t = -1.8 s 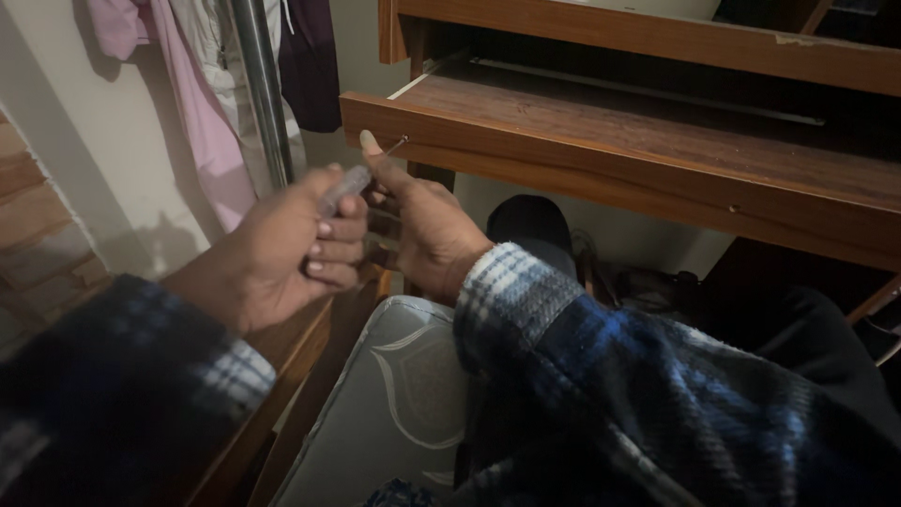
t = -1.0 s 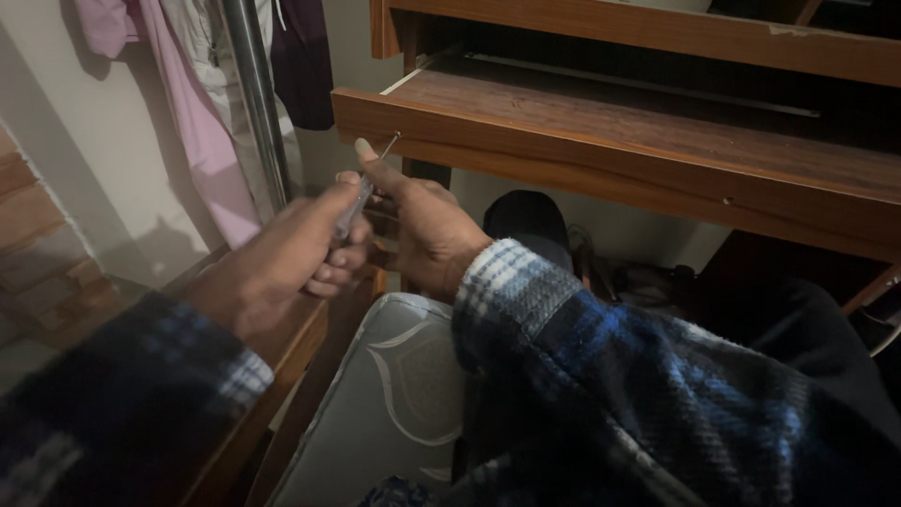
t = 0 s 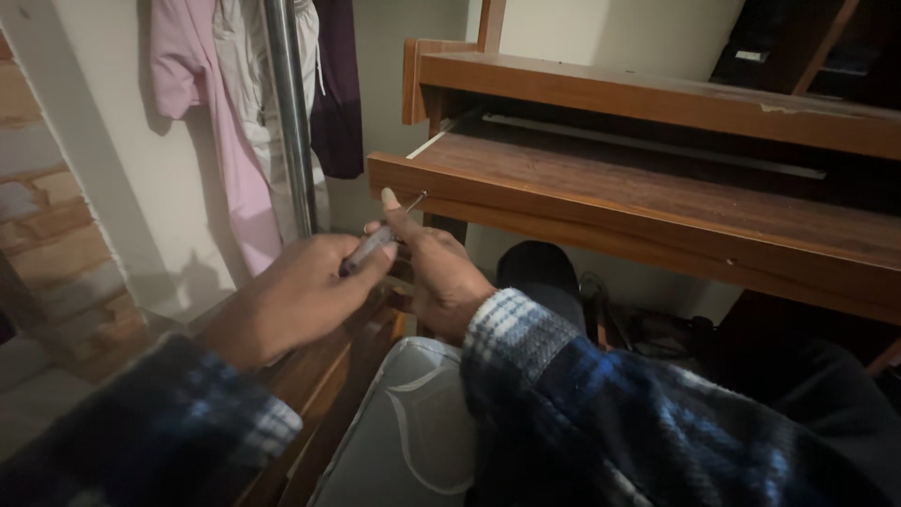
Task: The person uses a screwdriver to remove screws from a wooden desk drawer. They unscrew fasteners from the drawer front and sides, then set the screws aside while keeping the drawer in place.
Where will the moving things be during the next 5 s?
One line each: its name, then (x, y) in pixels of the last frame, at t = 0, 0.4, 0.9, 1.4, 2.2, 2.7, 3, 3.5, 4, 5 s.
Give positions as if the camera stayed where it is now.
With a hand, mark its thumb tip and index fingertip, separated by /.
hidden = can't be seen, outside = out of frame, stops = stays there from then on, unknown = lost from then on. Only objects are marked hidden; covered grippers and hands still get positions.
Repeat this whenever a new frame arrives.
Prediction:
clear-handled screwdriver: (380, 238) (377, 234) (384, 236) (388, 239) (384, 240) (392, 248) (385, 250) (383, 254) (392, 255) (396, 253)
left hand: (398, 248)/(384, 288) (363, 223)/(359, 266) (379, 240)/(371, 293) (380, 247)/(373, 302) (365, 231)/(371, 280) (373, 234)/(380, 290) (370, 233)/(368, 289) (373, 233)/(371, 294) (384, 241)/(382, 293) (390, 256)/(394, 312)
right hand: (392, 198)/(370, 239) (391, 202)/(360, 245) (384, 201)/(365, 245) (388, 228)/(371, 255) (393, 219)/(367, 248) (391, 220)/(381, 261) (383, 220)/(375, 256) (380, 215)/(373, 263) (380, 210)/(370, 257) (403, 224)/(378, 264)

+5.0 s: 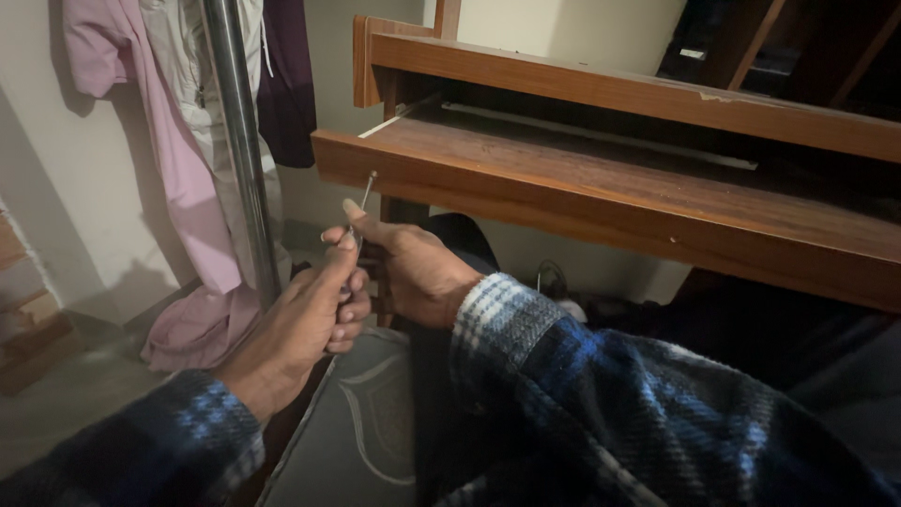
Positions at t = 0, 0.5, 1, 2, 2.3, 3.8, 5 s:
left hand: (345, 240)/(351, 296) (337, 223)/(341, 281) (343, 254)/(350, 292) (322, 234)/(344, 276) (317, 235)/(346, 284) (345, 243)/(365, 271) (359, 238)/(378, 270)
right hand: (359, 207)/(334, 248) (345, 205)/(340, 249) (331, 199)/(334, 244) (344, 210)/(348, 249) (337, 210)/(332, 249) (868, 321)/(799, 316) outside/(900, 262)

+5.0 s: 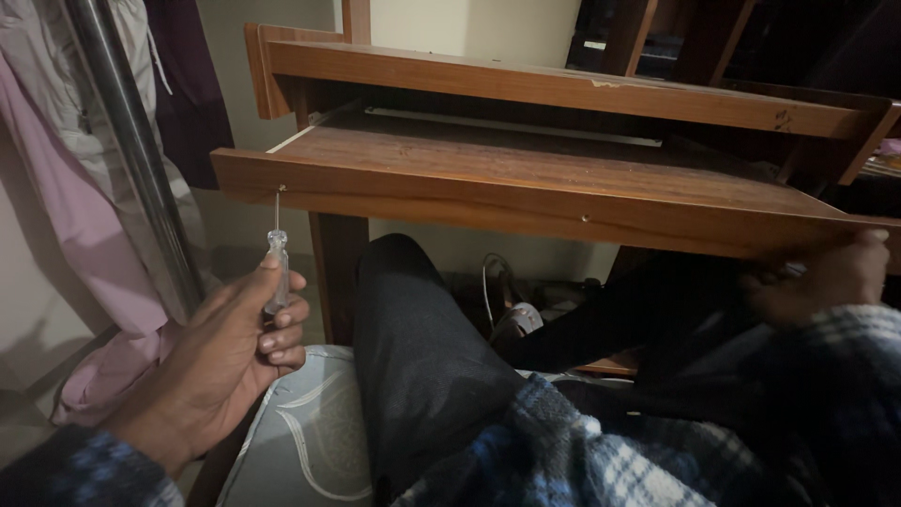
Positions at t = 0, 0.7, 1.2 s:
right hand: (810, 227)/(783, 223) (657, 117)/(641, 98) (514, 157)/(495, 147)

